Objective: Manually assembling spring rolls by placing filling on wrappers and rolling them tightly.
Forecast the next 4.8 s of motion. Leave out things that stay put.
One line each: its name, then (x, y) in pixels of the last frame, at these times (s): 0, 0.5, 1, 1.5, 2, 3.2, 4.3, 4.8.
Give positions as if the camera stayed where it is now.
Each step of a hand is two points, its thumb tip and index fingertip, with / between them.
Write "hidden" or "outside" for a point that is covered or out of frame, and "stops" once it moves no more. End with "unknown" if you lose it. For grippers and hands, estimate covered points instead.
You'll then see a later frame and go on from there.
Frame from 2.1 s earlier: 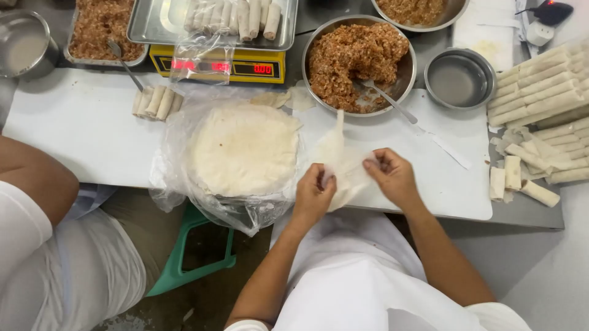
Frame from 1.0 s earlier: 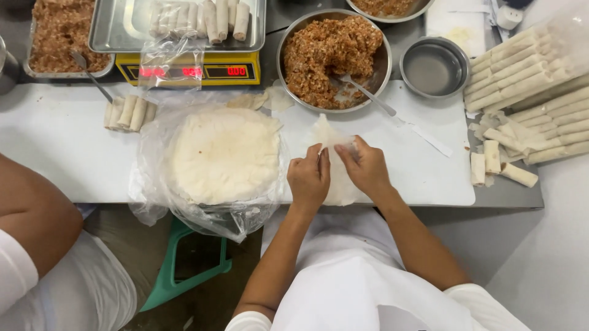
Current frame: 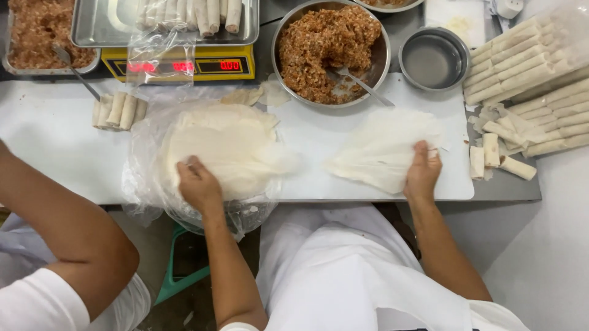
thin wrapper made into a spring roll: (387, 150) (362, 169) (352, 159) (350, 163) (350, 163) (358, 160) (356, 153) (359, 159)
thin round wrapper: (235, 154) (223, 155) stops
metal fork: (364, 86) (364, 86) (364, 86) (364, 86) (362, 84) (380, 168) (375, 91) (375, 91)
left hand: (196, 159)/(198, 166) (331, 149)/(323, 113) (339, 173)/(328, 141) (341, 193)/(317, 151) (341, 204)/(360, 192) (352, 201)/(342, 175) (348, 183)/(345, 177) (347, 189)/(348, 172)
right hand: (423, 142)/(417, 143) (390, 139)/(385, 145) (425, 64)/(426, 81) (327, 137)/(337, 116) (371, 99)/(371, 84) (403, 170)/(391, 162) (351, 184)/(346, 167) (366, 177)/(360, 170)

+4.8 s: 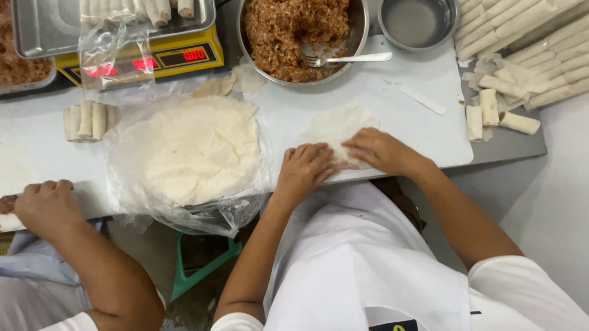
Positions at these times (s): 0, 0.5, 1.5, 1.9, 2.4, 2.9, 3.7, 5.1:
thin wrapper made into a spring roll: (339, 138) (336, 133) (352, 134) (341, 140) (353, 129) (340, 130) stops
left hand: (333, 170)/(332, 152) (341, 156)/(338, 151) (340, 167)/(345, 155) (333, 165)/(341, 153) (332, 158)/(335, 148) (334, 160)/(336, 157) (333, 166)/(339, 152) (338, 173)/(354, 148)
right hand: (351, 155)/(344, 148) (344, 163)/(340, 146) (382, 161)/(377, 146) (320, 144)/(313, 113) (363, 101)/(363, 84) (348, 160)/(344, 151) (344, 116)/(348, 83) (346, 124)/(338, 93)

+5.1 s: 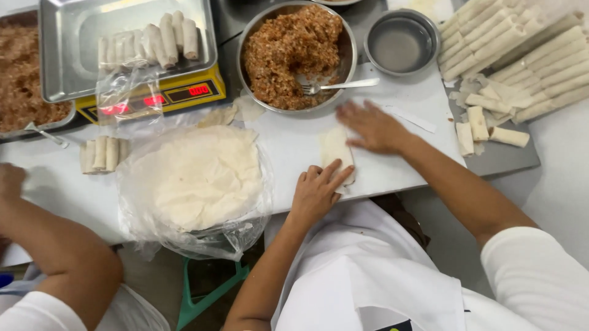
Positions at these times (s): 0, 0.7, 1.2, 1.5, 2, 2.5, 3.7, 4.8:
left hand: (338, 192)/(351, 167) (333, 169)/(330, 163) (326, 167)/(331, 159) (329, 151)/(328, 151) (335, 159)/(335, 149) (335, 161)/(336, 152) (333, 146)/(330, 140) (340, 170)/(339, 157)
right hand: (343, 145)/(334, 116) (344, 171)/(341, 165) (339, 165)/(333, 157) (340, 153)/(338, 149) (342, 161)/(342, 148) (341, 158)/(342, 150) (340, 148)/(339, 139) (348, 171)/(343, 156)

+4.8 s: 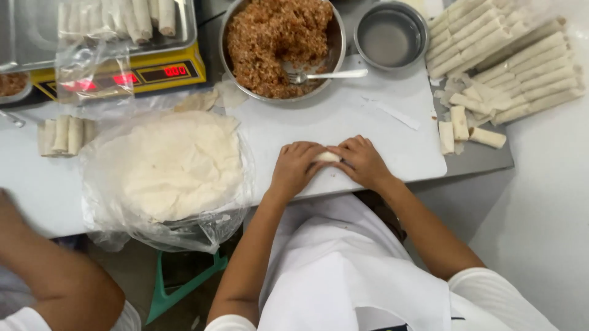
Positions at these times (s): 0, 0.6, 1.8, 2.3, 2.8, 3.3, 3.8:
thin wrapper made into a spring roll: (327, 157) (322, 150) (91, 4) (74, 23) stops
short spring roll: (132, 21) (132, 21) (132, 21) (128, 9) outside (258, 147) (232, 116)
short spring roll: (446, 137) (419, 149) hidden hidden hidden hidden (430, 133)
left hand: (325, 162)/(325, 149) (335, 154)/(333, 147) (103, 7)/outside (142, 12)/outside outside (271, 162)/(263, 123) (249, 110)/(236, 80)
right hand: (333, 164)/(328, 149) (405, 142)/(414, 136) (368, 162)/(365, 158) (369, 165)/(365, 162) (366, 165)/(361, 162) (367, 165)/(363, 161) (418, 129)/(428, 112)

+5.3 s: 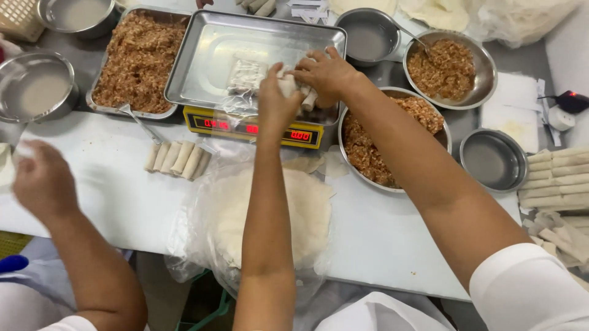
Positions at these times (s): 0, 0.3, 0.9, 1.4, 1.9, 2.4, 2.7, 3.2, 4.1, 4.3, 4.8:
clear plastic bag of spring rolls: (245, 90) (245, 90) (245, 90) (245, 90) (245, 90) (245, 90) (263, 92) (364, 257) (378, 250) stops
bunch of short spring rolls: (300, 90) (275, 107) (313, 168) (311, 165) (458, 246) (474, 256) (478, 254) (478, 254) (464, 255) (457, 256) (454, 265)
left hand: (300, 94)/(282, 63) (244, 105)/(238, 86) (312, 164)/(296, 149) (321, 164)/(307, 144) (460, 247)/(442, 219) (373, 202)/(367, 170) (237, 112)/(239, 116) (384, 229)/(386, 223) (424, 264)/(426, 256) (429, 256)/(431, 244) (454, 257)/(458, 238)
right hand: (320, 98)/(286, 73) (310, 107)/(296, 77) (313, 141)/(313, 115) (320, 152)/(326, 130) (473, 244)/(481, 227) (478, 257)/(492, 234) (437, 285)/(452, 266) (433, 286)/(437, 269) (473, 255)/(475, 239) (484, 254)/(483, 241) (469, 269)/(467, 251)

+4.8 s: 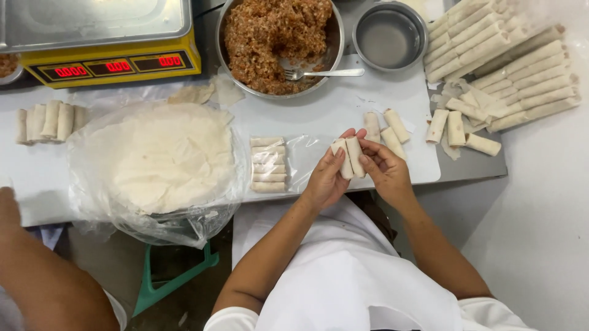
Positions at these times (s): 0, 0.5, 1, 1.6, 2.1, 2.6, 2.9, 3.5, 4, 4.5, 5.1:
clear plastic bag of spring rolls: (281, 164) (281, 164) (281, 164) (281, 164) (281, 164) (281, 164) (281, 164) (281, 164) (288, 167) (281, 151) (275, 149)
bunch of short spring rolls: (349, 157) (335, 174) (320, 176) (332, 176) (328, 173) (341, 162) (344, 163) (384, 162) (352, 166) (345, 175) (331, 161)
left hand: (344, 148)/(352, 129) (343, 169)/(343, 144) (336, 166)/(332, 150) (349, 169)/(349, 149) (341, 165)/(342, 151) (353, 158)/(349, 142) (355, 163)/(351, 154) (343, 172)/(335, 148) (297, 199)/(289, 154) (293, 191)/(271, 145) (323, 174)/(326, 162)
right hand: (362, 156)/(360, 140) (330, 192)/(335, 159) (361, 149)/(361, 129) (343, 180)/(339, 157) (356, 164)/(354, 153) (363, 156)/(365, 136) (361, 157)/(359, 138) (379, 180)/(396, 138) (353, 186)/(357, 144) (346, 195)/(350, 153) (324, 186)/(333, 148)

